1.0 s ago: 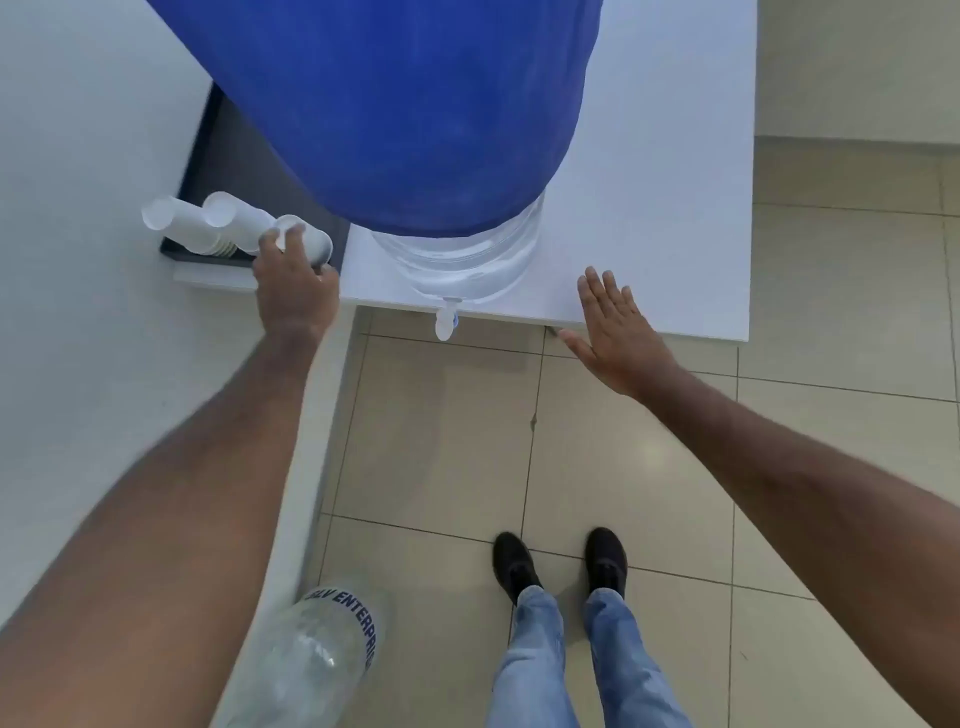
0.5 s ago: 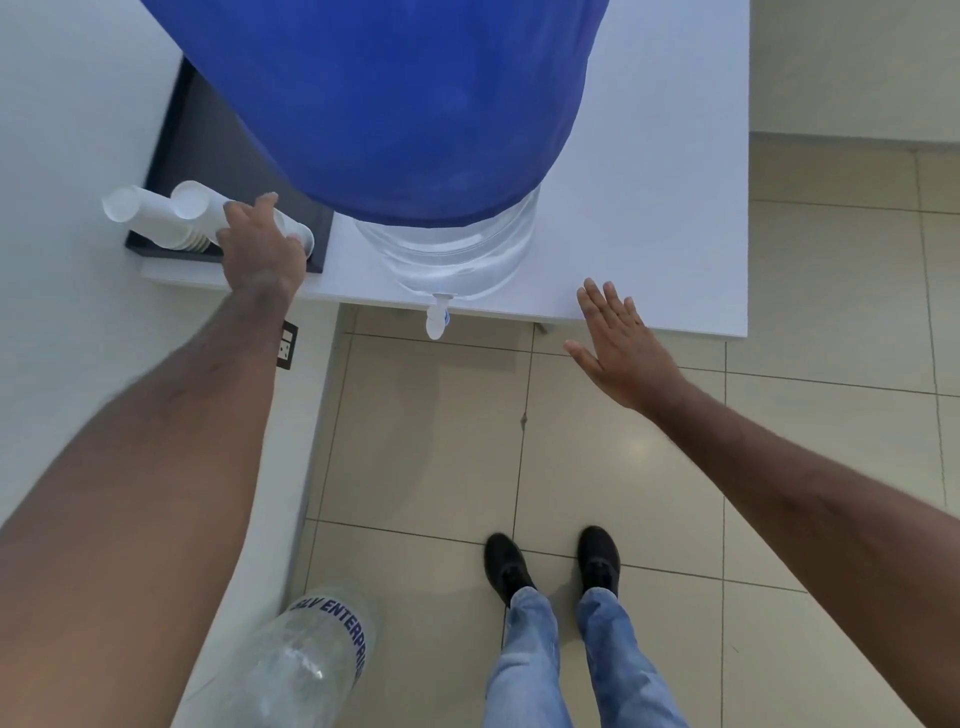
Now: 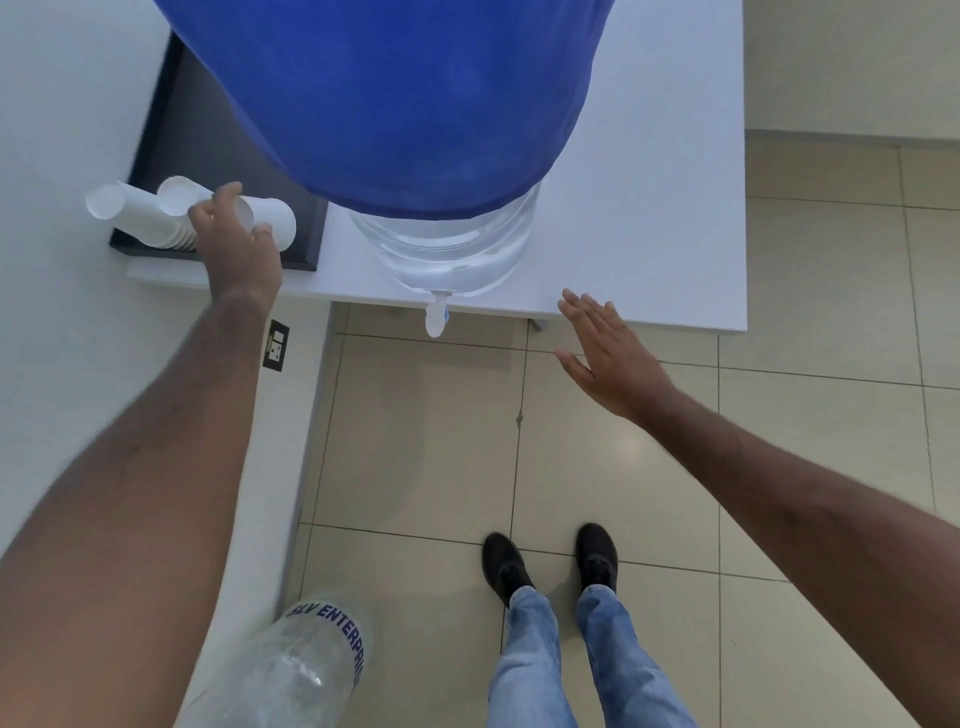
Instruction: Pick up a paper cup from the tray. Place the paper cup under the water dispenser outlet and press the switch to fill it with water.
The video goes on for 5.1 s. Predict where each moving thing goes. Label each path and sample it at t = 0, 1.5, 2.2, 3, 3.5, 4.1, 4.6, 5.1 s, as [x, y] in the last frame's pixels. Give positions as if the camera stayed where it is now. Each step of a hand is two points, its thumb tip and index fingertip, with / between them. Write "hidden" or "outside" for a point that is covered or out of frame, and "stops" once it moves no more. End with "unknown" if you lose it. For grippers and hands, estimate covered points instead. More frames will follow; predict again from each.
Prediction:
white paper cup: [267, 222] [452, 341] [453, 340] [452, 335] stops
left hand: [261, 233]/[238, 195] [421, 357]/[417, 337] [429, 322]/[431, 301] [426, 305]/[433, 307] [431, 307]/[438, 309] [433, 305]/[443, 311] stops
right hand: [563, 350]/[565, 302] [440, 365]/[457, 328] [441, 364]/[458, 327] [435, 361]/[454, 322] stops

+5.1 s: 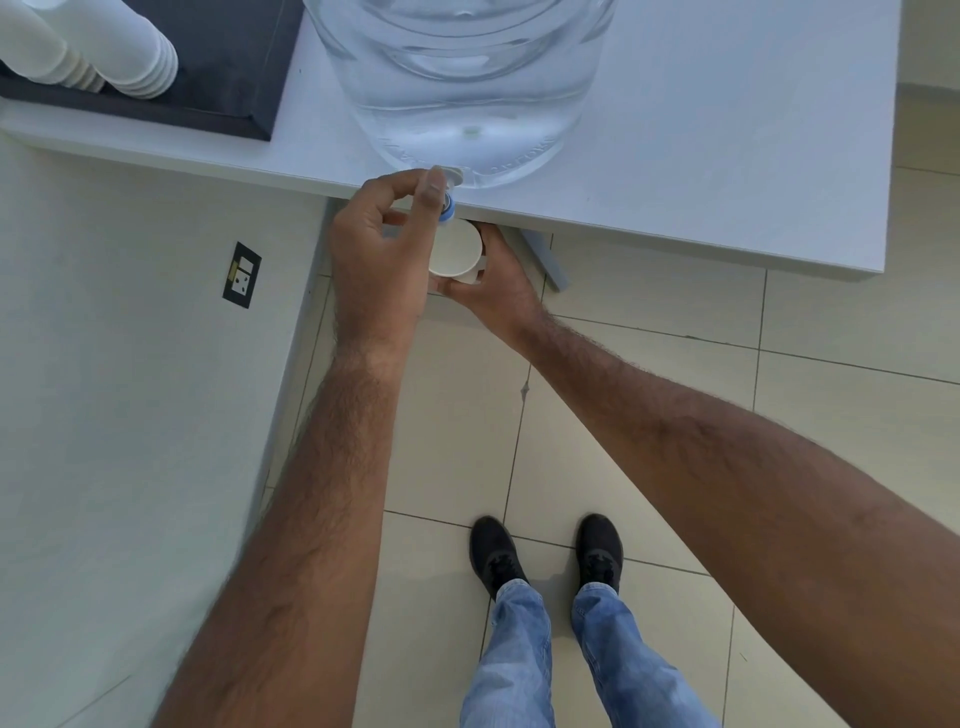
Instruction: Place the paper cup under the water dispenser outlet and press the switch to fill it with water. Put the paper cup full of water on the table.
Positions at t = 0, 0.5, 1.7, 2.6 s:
white paper cup: [456, 251] [459, 253] [779, 190] [784, 125]
white dispenser tap lever: [438, 183] [438, 200] [435, 209] [435, 209]
left hand: [430, 168]/[448, 179] [425, 222]/[418, 184] [659, 193]/[661, 131] [654, 190]/[634, 123]
right hand: [428, 280]/[458, 234] [437, 283]/[465, 233] [731, 227]/[782, 169] [741, 159]/[791, 115]

